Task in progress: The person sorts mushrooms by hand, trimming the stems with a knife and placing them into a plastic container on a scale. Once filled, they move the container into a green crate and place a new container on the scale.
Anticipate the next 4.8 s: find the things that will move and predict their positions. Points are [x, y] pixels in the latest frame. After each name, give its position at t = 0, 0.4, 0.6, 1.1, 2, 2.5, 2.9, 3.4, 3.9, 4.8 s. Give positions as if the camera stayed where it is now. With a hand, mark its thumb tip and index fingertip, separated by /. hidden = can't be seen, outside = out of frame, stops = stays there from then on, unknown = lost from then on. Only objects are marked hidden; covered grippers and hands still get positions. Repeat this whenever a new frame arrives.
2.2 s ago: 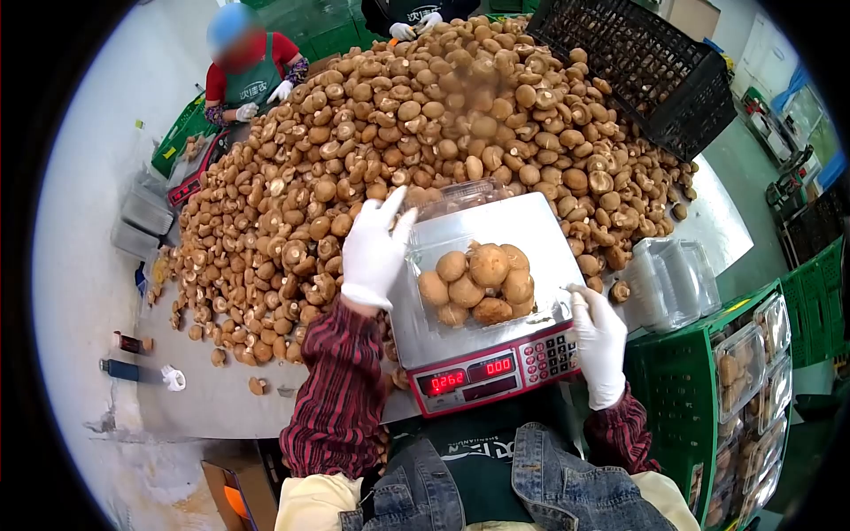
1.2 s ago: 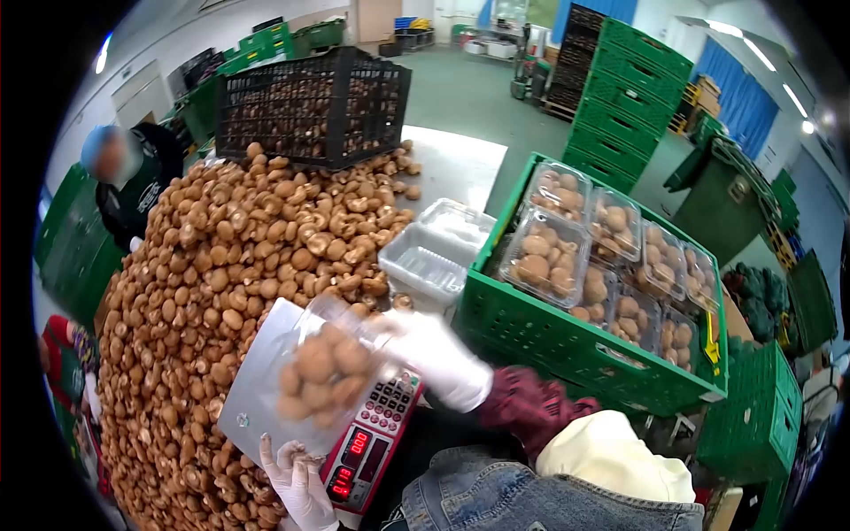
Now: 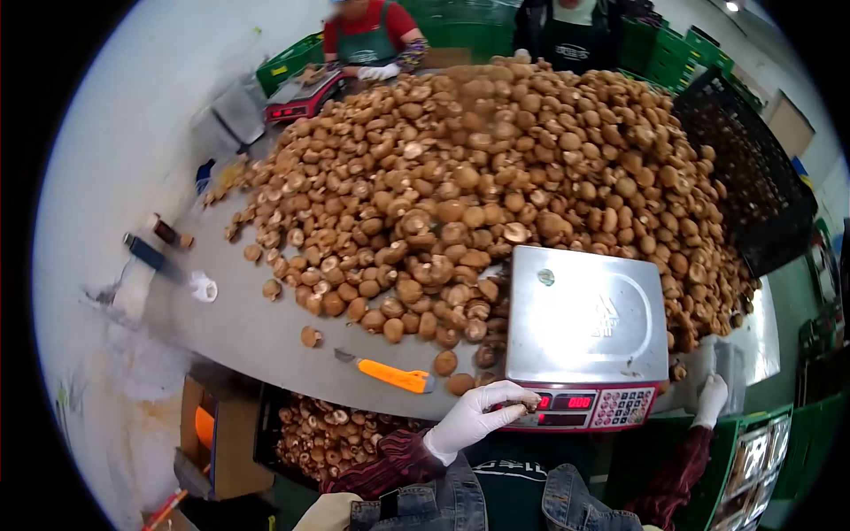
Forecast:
clear plastic clamshell container: [717, 365] [716, 366] [719, 365] [726, 358] [602, 311] [586, 310] [581, 305] [564, 307] stops
small mushroom scrap: [530, 402] [477, 331] hidden hidden hidden hidden hidden hidden hidden hidden
handful of brown mushrooms: hidden hidden hidden [455, 232] [472, 259] [456, 265] [589, 313] [595, 334] [590, 334] [557, 332]
left hand: [521, 412]/[534, 400] [472, 341]/[480, 329] [457, 260]/[456, 241] [446, 229]/[456, 206] [463, 263]/[483, 239] [451, 268]/[458, 232] [576, 321]/[593, 284] [585, 338]/[596, 310] [558, 340]/[570, 331] [348, 380]/[345, 362]
right hand: [711, 371]/[707, 380] [718, 370]/[710, 384] [722, 371]/[718, 384] [732, 374]/[730, 378] [642, 364]/[661, 350] [633, 347]/[635, 338] [624, 346]/[655, 320] [594, 343]/[610, 328] [600, 335]/[615, 321] [635, 329]/[640, 326]

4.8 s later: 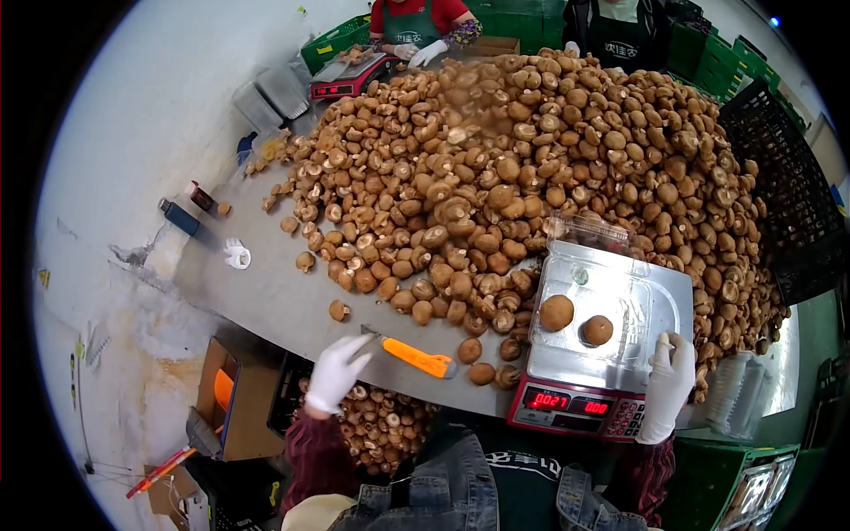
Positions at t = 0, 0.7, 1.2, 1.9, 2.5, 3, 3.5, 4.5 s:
brown mushroom: [442, 276] [432, 291] hidden hidden hidden hidden hidden hidden
brown mushroom: hidden hidden [424, 289] [429, 293] [457, 324] [462, 318] [488, 345] [504, 311]
left hand: [370, 356]/[369, 339] [429, 312]/[431, 273] [365, 352]/[362, 329] [412, 295]/[425, 275] [468, 341]/[469, 319] [472, 313]/[476, 310] [484, 358]/[482, 333] [492, 311]/[495, 299]
right hand: [661, 341]/[666, 337] [666, 346]/[665, 344] [687, 351]/[682, 348] [691, 365]/[685, 361] [689, 370]/[682, 366] [614, 380]/[628, 355] [555, 391]/[576, 360] [631, 355]/[646, 335]

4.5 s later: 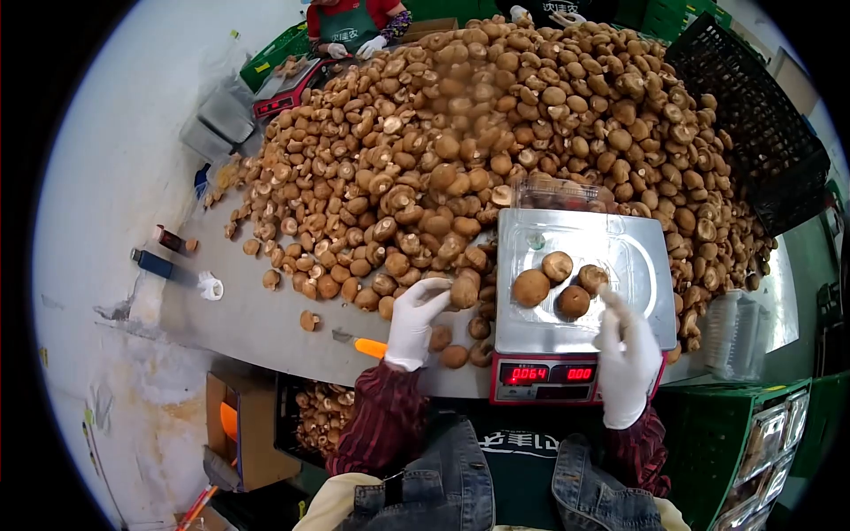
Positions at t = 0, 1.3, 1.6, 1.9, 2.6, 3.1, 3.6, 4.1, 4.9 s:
brown mushroom: [464, 291] [582, 278] stops
pair of brown mushrooms: hidden [403, 209] [420, 237] [551, 321] [581, 312] stops
brown mushroom: hidden hidden hidden hidden [456, 185] [484, 215] [535, 268] stops
brown mushroom: hidden hidden hidden hidden hidden hidden hidden [373, 232] [439, 219]
left hand: [447, 294]/[449, 280] [398, 211]/[399, 200] [385, 245]/[402, 230] [521, 337]/[543, 304] [440, 190]/[450, 164] [465, 210]/[481, 188] [491, 245]/[496, 216] [368, 239]/[369, 217] [442, 229]/[446, 209]
right hand: [598, 316]/[611, 292] [655, 308]/[654, 295] [605, 308]/[612, 283] [545, 335]/[571, 273] [642, 306]/[647, 291] [643, 299]/[643, 289] [642, 300]/[645, 289] [649, 303]/[646, 298] [665, 309]/[664, 302]

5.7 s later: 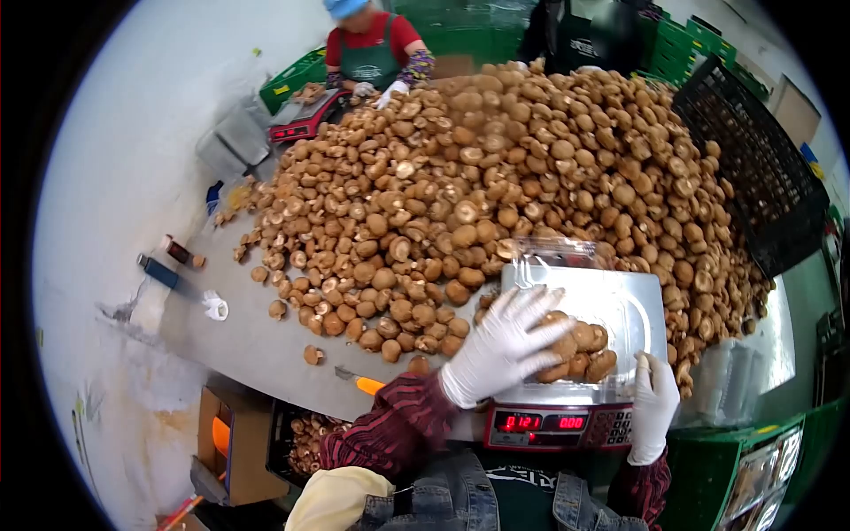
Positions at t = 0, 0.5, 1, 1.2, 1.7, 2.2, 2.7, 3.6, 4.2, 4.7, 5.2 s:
brown mushroom: hidden [377, 241] [355, 230] [356, 223] [524, 304] [576, 361] [582, 364] [597, 316] stops
brown mushroom: hidden hidden hidden hidden hidden hidden hidden [420, 249] [495, 287] [503, 317] [369, 431]
left hand: [552, 356]/[569, 318] [383, 249]/[378, 229] [360, 242]/[358, 221] [348, 229]/[352, 210] [518, 319]/[524, 285] [560, 356]/[582, 334] [573, 374]/[581, 336] [433, 263]/[431, 241] [461, 276]/[488, 264] [467, 308]/[493, 290] [367, 425]/[384, 422]
right hand: [640, 366]/[642, 360] [656, 366]/[655, 362] [658, 361]/[656, 357] [660, 357]/[658, 353] [654, 366]/[654, 361] [595, 374]/[610, 365] [696, 376]/[692, 385] [704, 379]/[702, 373] [700, 380]/[697, 378] [689, 379]/[683, 383] [707, 384]/[704, 373]

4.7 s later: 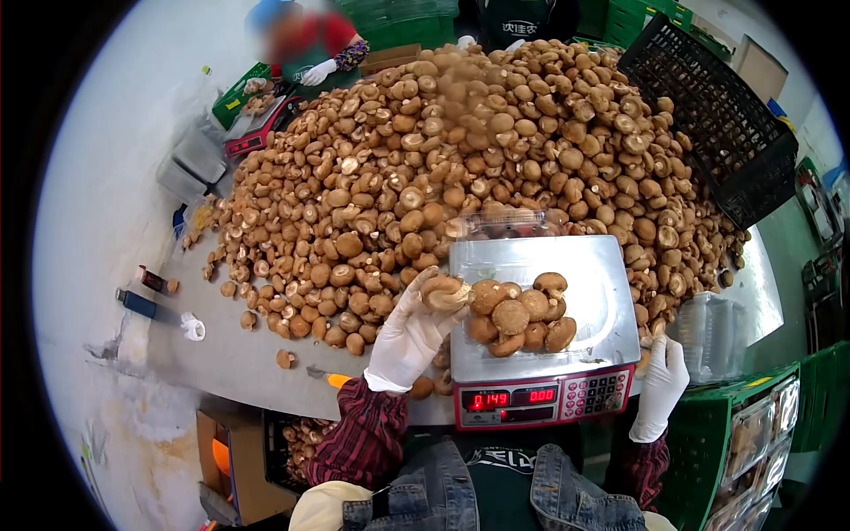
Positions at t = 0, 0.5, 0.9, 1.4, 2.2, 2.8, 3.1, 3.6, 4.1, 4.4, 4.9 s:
clear plastic clamshell container: [515, 303] [515, 303] [515, 303] [515, 303] [515, 303] [515, 303] [515, 303] [517, 302] [515, 311] [519, 311] [753, 438]
brown mushroom: [445, 295] [340, 425] hidden hidden hidden hidden hidden hidden hidden hidden hidden
brown mushroom: hidden [338, 276] [338, 276] [410, 265] [551, 302] [551, 302] [551, 302] [551, 302] hidden hidden hidden
brown mushroom: hidden hidden hidden hidden hidden [410, 236] [454, 254] [516, 283] hidden hidden hidden
left hand: [407, 290]/[433, 270] [337, 419]/[354, 415] [323, 335]/[323, 315] [412, 277]/[411, 244] [389, 301]/[384, 282] [411, 241]/[412, 222] [437, 251]/[451, 226] [466, 246]/[461, 214] [464, 355]/[453, 316] [470, 358]/[454, 315] [536, 401]/[548, 394]
right hand: [659, 339]/[653, 343] [682, 342]/[678, 331] [685, 323]/[684, 318] [686, 335]/[682, 333] [693, 347]/[688, 339] [702, 352]/[701, 342] [682, 354]/[677, 347] [592, 347]/[599, 329] [583, 336]/[574, 322] [590, 336]/[583, 323] [770, 484]/[778, 462]

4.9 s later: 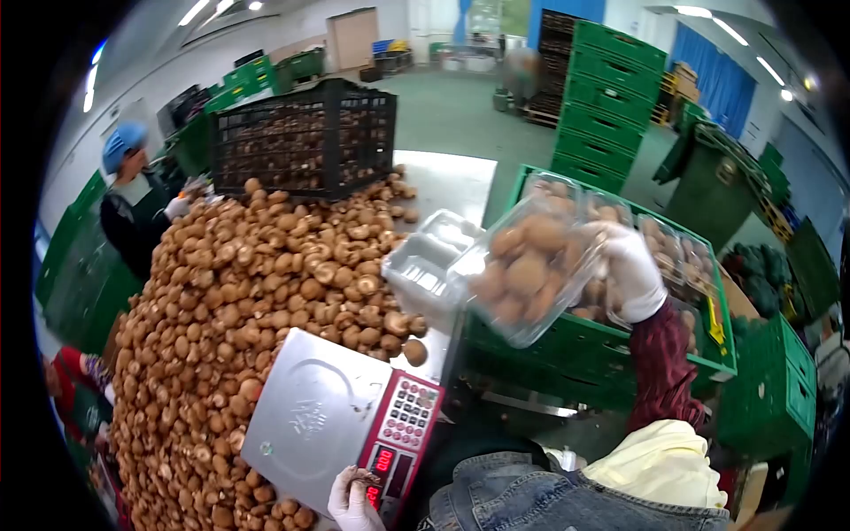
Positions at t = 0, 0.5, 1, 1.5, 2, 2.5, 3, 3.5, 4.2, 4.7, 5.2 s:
clear plastic clamshell container: [527, 268] [694, 317] [651, 311] [651, 311] [651, 311] [651, 311] [651, 311] [651, 311] [651, 311] [651, 311] hidden
clear plastic clamshell container: [432, 259] [432, 259] [432, 259] [441, 265] [440, 266] [439, 267] [443, 263] [439, 265] [311, 351] [309, 417] [309, 417]
small mushroom scrap: [368, 478] [382, 474] [382, 487] [367, 497] [370, 481] [368, 475] [369, 482] [364, 494] hidden hidden hidden
brown mushroom: hidden hidden hidden hidden hidden hidden hidden [231, 403] [249, 391] [207, 397] [219, 432]
brown mushroom: hidden hidden hidden hidden hidden hidden hidden hidden hidden [306, 289] [287, 350]
left hand: [357, 481]/[360, 468] [371, 477]/[374, 463] [374, 491]/[376, 481] [362, 507]/[363, 497] [365, 484]/[367, 473] [366, 483]/[367, 473] [368, 490]/[368, 478] [363, 503]/[361, 489] [254, 400]/[239, 368] [219, 402]/[199, 382] [213, 438]/[217, 414]
right hand: [599, 246]/[580, 231] [720, 299]/[714, 300] [550, 253]/[553, 258] [416, 307]/[427, 298] [417, 295]/[431, 299] [414, 302]/[430, 305] [420, 299]/[434, 302] [421, 287]/[428, 282] [357, 429]/[338, 424] [314, 297]/[306, 275] [287, 359]/[293, 352]

